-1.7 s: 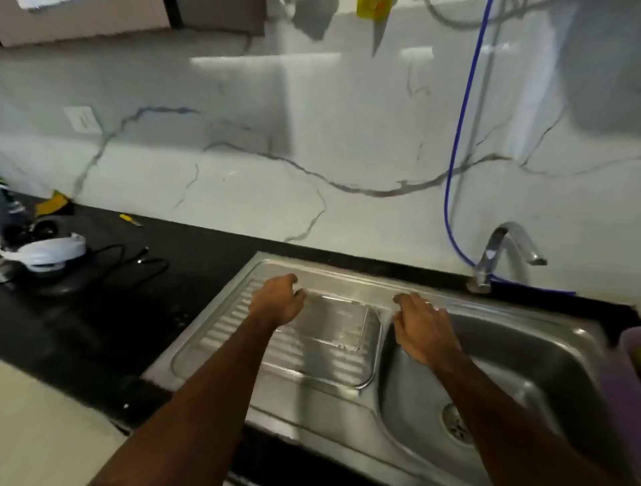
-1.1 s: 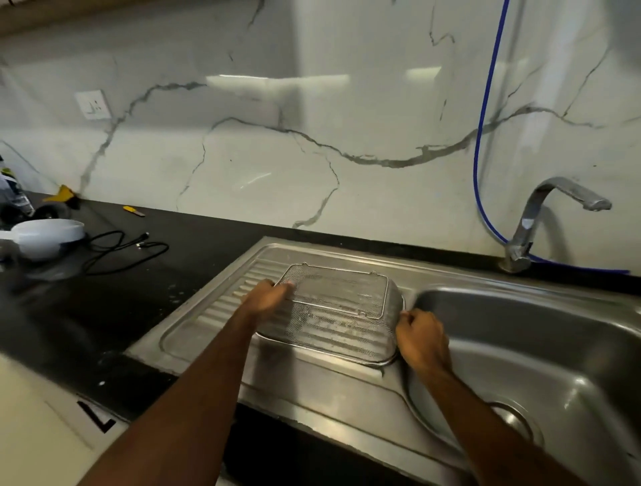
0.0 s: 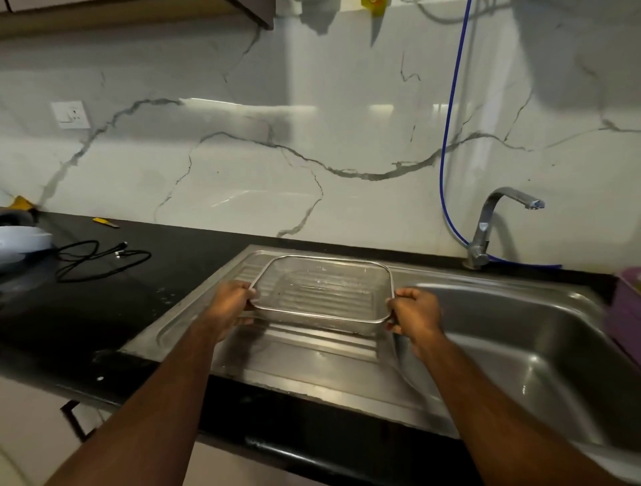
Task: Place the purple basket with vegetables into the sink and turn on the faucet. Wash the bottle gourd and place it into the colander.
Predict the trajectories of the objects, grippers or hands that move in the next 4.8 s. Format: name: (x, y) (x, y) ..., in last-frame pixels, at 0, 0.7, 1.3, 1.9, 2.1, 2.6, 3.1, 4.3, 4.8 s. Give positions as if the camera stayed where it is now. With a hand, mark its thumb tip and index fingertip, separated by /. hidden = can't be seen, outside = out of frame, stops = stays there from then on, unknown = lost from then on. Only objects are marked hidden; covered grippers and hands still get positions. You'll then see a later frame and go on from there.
wire mesh colander: (322, 294) (336, 291) stops
purple plastic basket: (628, 313) (628, 313) outside (578, 330) (509, 333) (488, 351) (497, 348) stops
light green bottle gourd: hidden outside outside (614, 306) (530, 315) (495, 338) stops
left hand: (255, 294)/(261, 294) (468, 274)/(461, 271) outside/(633, 281) (527, 301)/(529, 299) (462, 318)/(461, 317) (437, 342)/(445, 338) (462, 286)/(458, 284) (490, 242)/(484, 241) (466, 301)/(463, 296)
right hand: (391, 308)/(388, 299) (555, 312)/(549, 313) outside outside (580, 322)/(588, 346) (546, 347)/(550, 356) (530, 317)/(527, 308) (518, 317)/(518, 321) (484, 348)/(479, 321)

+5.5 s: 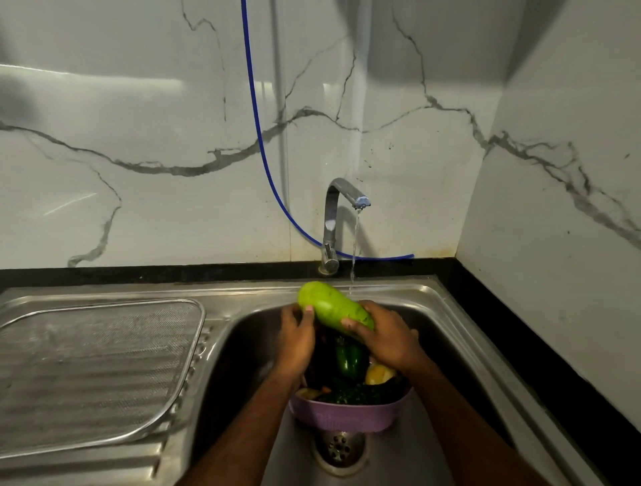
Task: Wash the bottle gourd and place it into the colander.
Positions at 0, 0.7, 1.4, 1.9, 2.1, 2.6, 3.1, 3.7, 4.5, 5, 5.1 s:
light green bottle gourd: (338, 309) (344, 340) (325, 324) (325, 329) (332, 340) (335, 334) (344, 313) (332, 319) (325, 316) (321, 332) (323, 334)
left hand: (314, 302)/(308, 304) (359, 324)/(358, 327) (326, 346)/(316, 315) (336, 354)/(325, 322) (347, 355)/(340, 327) (339, 314)/(354, 339) (351, 327)/(336, 334) (319, 301)/(339, 349) (324, 351)/(314, 308) (322, 337)/(333, 354) (322, 317)/(339, 357)
right hand: (339, 315)/(350, 307) (357, 307)/(344, 321) (332, 295)/(353, 269) (351, 277)/(349, 266) (354, 278)/(355, 274) (360, 274)/(330, 289) (379, 268)/(378, 275) (356, 274)/(366, 282) (369, 275)/(354, 287) (366, 271)/(351, 267) (367, 269)/(351, 267)

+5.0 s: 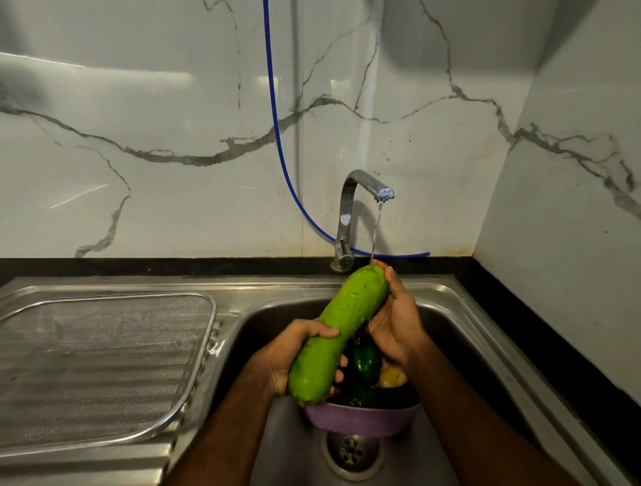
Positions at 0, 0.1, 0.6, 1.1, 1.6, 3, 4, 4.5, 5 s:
light green bottle gourd: (339, 331) (341, 334) (350, 314) (385, 289) (399, 287) (390, 290) (344, 320) (346, 330) (353, 333)
left hand: (340, 336)/(350, 355) (339, 315)/(356, 358) (350, 304)/(346, 317) (362, 335)/(349, 307) (356, 328)/(351, 304) (351, 319)/(356, 317) (357, 352)/(337, 318) (364, 350)/(347, 331) (363, 352)/(368, 367)
right hand: (385, 268)/(367, 264) (386, 267)/(367, 264) (338, 288)/(346, 282) (393, 263)/(392, 266) (412, 258)/(404, 273) (377, 274)/(421, 268) (345, 274)/(367, 261) (362, 277)/(367, 257) (380, 266)/(352, 280)

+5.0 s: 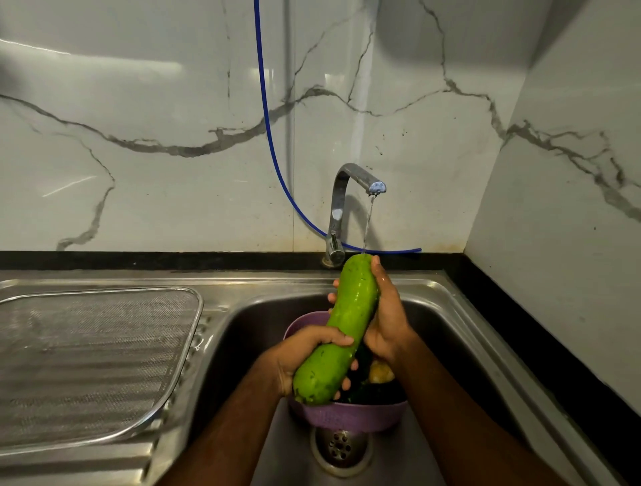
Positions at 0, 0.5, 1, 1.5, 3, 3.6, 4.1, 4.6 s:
light green bottle gourd: (344, 329) (357, 311) (364, 296) (369, 288) (355, 297) (358, 310) (330, 309) (334, 329)
left hand: (353, 349)/(358, 363) (344, 305)/(355, 346) (322, 305)/(347, 339) (337, 298)/(352, 321) (364, 329)/(352, 316) (361, 323)/(340, 317) (339, 336)/(319, 303) (345, 345)/(336, 328)
right hand: (371, 261)/(344, 275) (366, 262)/(371, 264) (356, 279)/(352, 278) (353, 274)/(358, 276) (344, 284)/(344, 284) (357, 278)/(375, 273) (359, 259)/(357, 261) (370, 261)/(352, 272)

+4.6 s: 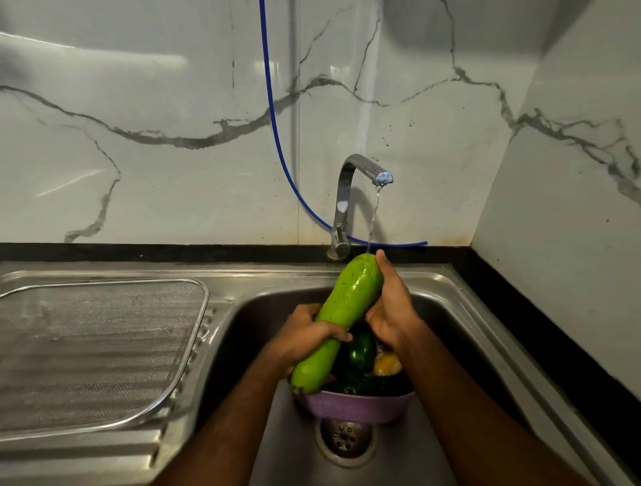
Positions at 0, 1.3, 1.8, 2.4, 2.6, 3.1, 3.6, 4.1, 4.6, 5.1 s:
light green bottle gourd: (339, 321) (403, 280) (409, 279) (366, 290) (359, 288) (348, 308) (347, 296) (348, 299) (350, 295) (383, 278)
left hand: (350, 337)/(341, 320) (352, 309)/(356, 292) (361, 310)/(352, 280) (360, 301)/(345, 301) (371, 337)/(338, 294) (345, 320)/(357, 331) (354, 351)/(341, 310) (358, 337)/(339, 313) (332, 286)/(374, 309) (346, 298)/(356, 311)
right hand: (375, 253)/(357, 265) (412, 246)/(429, 251) (418, 247)/(440, 256) (362, 263)/(366, 265) (342, 275)/(352, 270) (365, 259)/(349, 268) (339, 285)/(349, 259) (338, 267)/(360, 246) (358, 257)/(357, 259) (382, 254)/(415, 254)

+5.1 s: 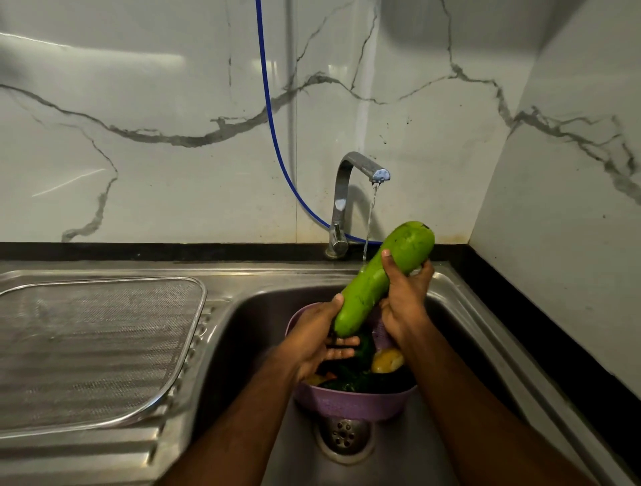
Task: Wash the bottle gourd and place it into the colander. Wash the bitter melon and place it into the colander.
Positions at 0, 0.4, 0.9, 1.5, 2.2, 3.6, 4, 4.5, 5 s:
light green bottle gourd: (381, 276) (379, 274) (351, 284) (353, 291) (366, 289) (68, 290) (56, 320) (75, 325) (65, 329)
left hand: (344, 295)/(354, 309) (346, 294)/(343, 298) (297, 299)/(322, 327) (323, 310)/(334, 330) (365, 327)/(360, 328) (10, 337)/(3, 344) outside (18, 332)/(11, 333) (295, 283)/(293, 287)
right hand: (380, 252)/(413, 251) (376, 251)/(392, 250) (356, 267)/(364, 251) (345, 290)/(364, 252) (356, 268)/(379, 250) (53, 310)/(82, 259) (34, 313)/(71, 282) (81, 322)/(100, 289) (321, 292)/(310, 288)

